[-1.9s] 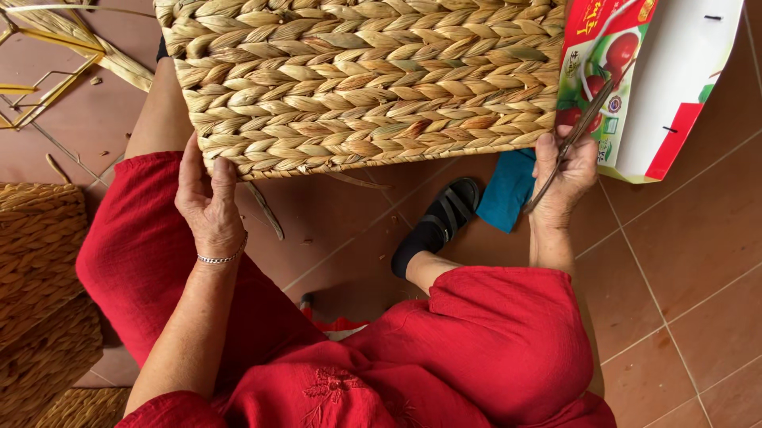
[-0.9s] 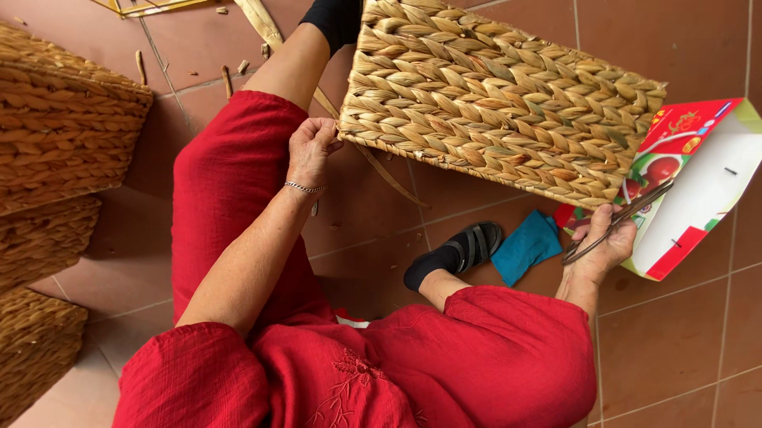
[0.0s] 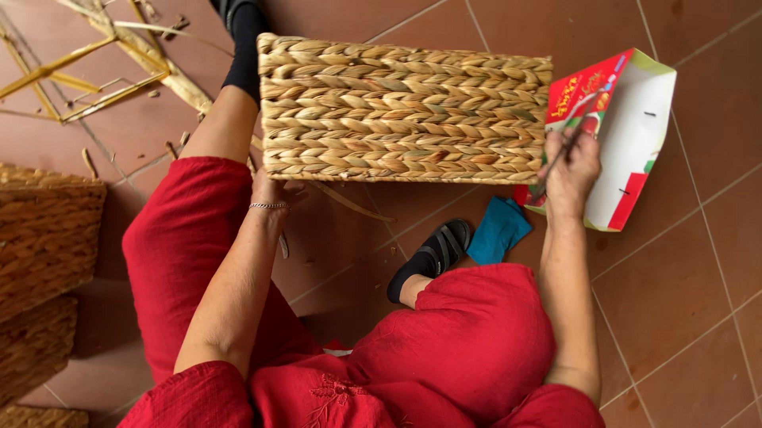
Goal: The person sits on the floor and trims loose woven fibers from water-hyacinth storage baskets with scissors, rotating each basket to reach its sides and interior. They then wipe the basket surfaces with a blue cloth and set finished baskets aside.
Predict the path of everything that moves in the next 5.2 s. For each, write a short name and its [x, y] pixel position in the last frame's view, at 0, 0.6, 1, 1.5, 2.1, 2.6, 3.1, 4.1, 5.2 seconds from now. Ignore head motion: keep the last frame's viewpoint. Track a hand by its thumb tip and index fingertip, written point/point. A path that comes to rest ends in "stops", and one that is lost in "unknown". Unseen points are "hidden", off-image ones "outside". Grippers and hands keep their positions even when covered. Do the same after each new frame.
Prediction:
woven water-hyacinth basket: [405, 113] [404, 72] [410, 71] [440, 139] [437, 145] [441, 146] [435, 138] [408, 122] [343, 139]
dark metal scissors: [562, 152] [550, 170] [497, 197] [577, 295] [520, 327] [504, 306] [618, 223] [507, 210] [521, 294]
left hand: [276, 148]/[288, 151] [286, 73]/[274, 54] [383, 115]/[295, 57] [401, 192]/[335, 114] [415, 225]/[424, 216] [415, 226]/[423, 218] [324, 186]/[315, 179] [301, 187]/[296, 165] [281, 185]/[284, 181]
right hand: [553, 137]/[565, 135] [538, 160]/[542, 162] [499, 181]/[491, 181] [521, 272]/[562, 237] [473, 303]/[492, 253] [463, 288]/[476, 233] [582, 194]/[578, 177] [479, 216]/[478, 206] [506, 295]/[527, 283]

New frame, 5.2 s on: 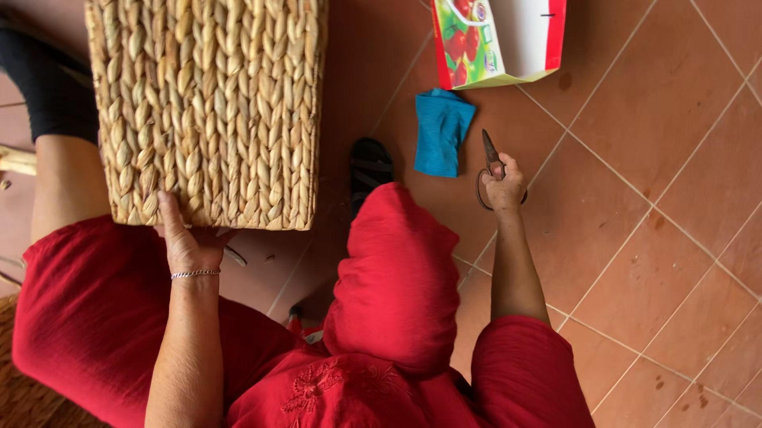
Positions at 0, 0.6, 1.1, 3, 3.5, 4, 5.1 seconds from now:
woven water-hyacinth basket: [208, 109] [213, 108] [255, 86] [265, 87] [248, 96] [247, 107] [295, 62]
dark metal scissors: [494, 169] [475, 161] stops
blue cloth: [442, 132] [439, 112] outside outside [105, 171] hidden [75, 200]
left hand: [164, 197]/[183, 186] [187, 194]/[200, 183] [205, 183]/[221, 177] [163, 215]/[194, 184] [111, 196]/[145, 170] [115, 186]/[152, 160] [295, 224]/[206, 184]
right hand: [485, 175]/[501, 153] [423, 142]/[455, 122] [360, 28]/outside [280, 158]/[247, 168] [284, 209]/[252, 216] outside [274, 189]/[233, 175]

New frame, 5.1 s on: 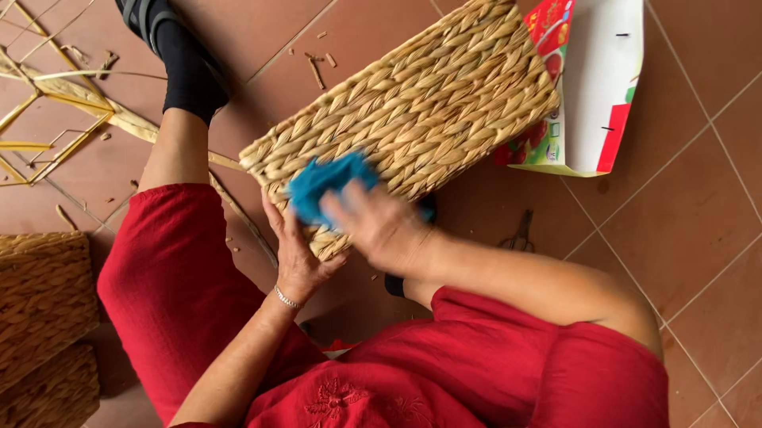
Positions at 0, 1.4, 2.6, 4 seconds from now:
blue cloth: [331, 188] [286, 200] [398, 94] [437, 125]
left hand: [353, 250]/[297, 194] [344, 246]/[279, 193] [330, 248]/[275, 187] [298, 103]/[290, 86]
right hand: [358, 214]/[333, 194] [333, 220]/[306, 202] [400, 138]/[399, 111] [449, 176]/[439, 144]

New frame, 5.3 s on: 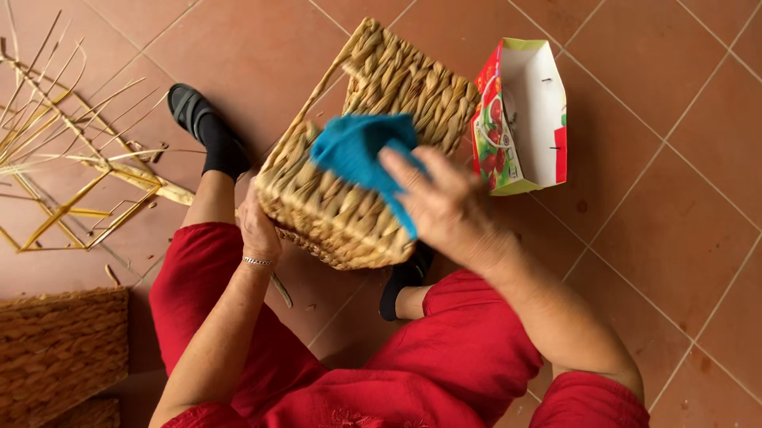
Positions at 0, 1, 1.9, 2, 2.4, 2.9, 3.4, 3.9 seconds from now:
woven water-hyacinth basket: [369, 145] [347, 172] [340, 168] [346, 155] [341, 168] [353, 171] [348, 146] [344, 151]
blue cloth: [367, 152] [306, 119] [342, 102] [277, 225] [398, 54] [306, 131] [276, 274] [294, 190]
left hand: [253, 186]/[274, 181] [243, 187]/[265, 206] [251, 169]/[269, 168] [250, 170]/[267, 167] [257, 170]/[273, 172] [255, 183]/[273, 181] [253, 169]/[270, 168] [252, 156]/[272, 161]
right hand: [397, 190]/[387, 152] [355, 138]/[330, 115] [365, 147]/[347, 120] [330, 242]/[292, 221] [413, 88]/[408, 45] [354, 158]/[329, 130] [343, 267]/[301, 255] [352, 208]/[315, 187]

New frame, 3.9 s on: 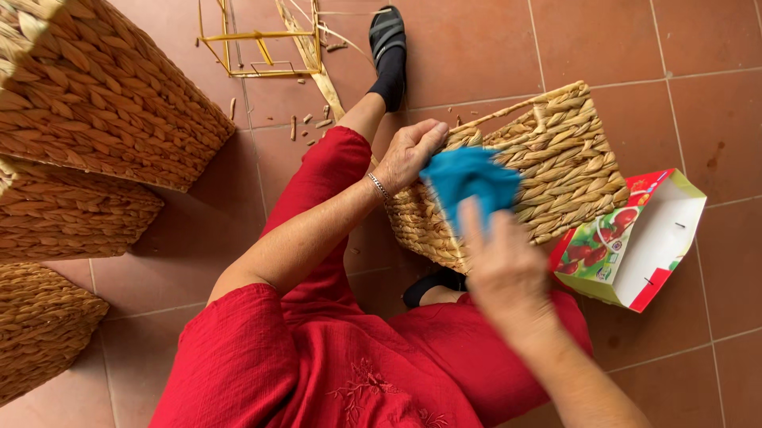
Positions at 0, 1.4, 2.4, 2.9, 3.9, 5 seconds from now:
woven water-hyacinth basket: [512, 178] [505, 180] [426, 217] [519, 171] [485, 157] [462, 186]
blue cloth: [469, 182] [437, 237] [543, 201] [577, 176] [414, 182] [569, 152]
left hand: [442, 127]/[445, 140] [408, 144]/[412, 159] [497, 116]/[481, 127] [477, 156]/[471, 161] [403, 161]/[399, 165] [380, 165]/[382, 180]
right hand: [498, 229]/[493, 194] [481, 270]/[475, 242] [542, 227]/[544, 211] [581, 204]/[596, 181] [442, 214]/[424, 187] [578, 141]/[579, 125]

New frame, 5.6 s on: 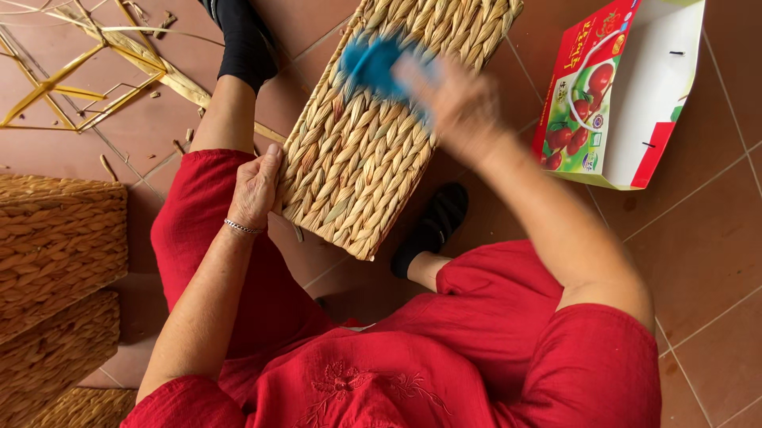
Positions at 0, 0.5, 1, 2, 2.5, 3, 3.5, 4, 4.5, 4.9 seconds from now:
woven water-hyacinth basket: [387, 125] [388, 115] [374, 141] [373, 145] [364, 167] [394, 154] [381, 127] [385, 121] [398, 89] [385, 102]
blue cloth: [381, 65] [309, 266] [412, 59] [366, 180] [365, 173] [383, 84] outside [512, 2] [588, 57] [423, 198]
left hand: [274, 149]/[290, 168] [273, 153]/[288, 173] [269, 145]/[283, 172] [272, 151]/[285, 171] [272, 148]/[287, 165] [297, 176]/[311, 194] [291, 173]/[306, 187] [348, 22]/[357, 40] [307, 109]/[322, 122] [272, 208]/[285, 188]
right hand: [433, 83]/[400, 65] [327, 280]/[305, 270] [439, 78]/[429, 48] [411, 189]/[392, 175] [405, 201]/[383, 180] unknown

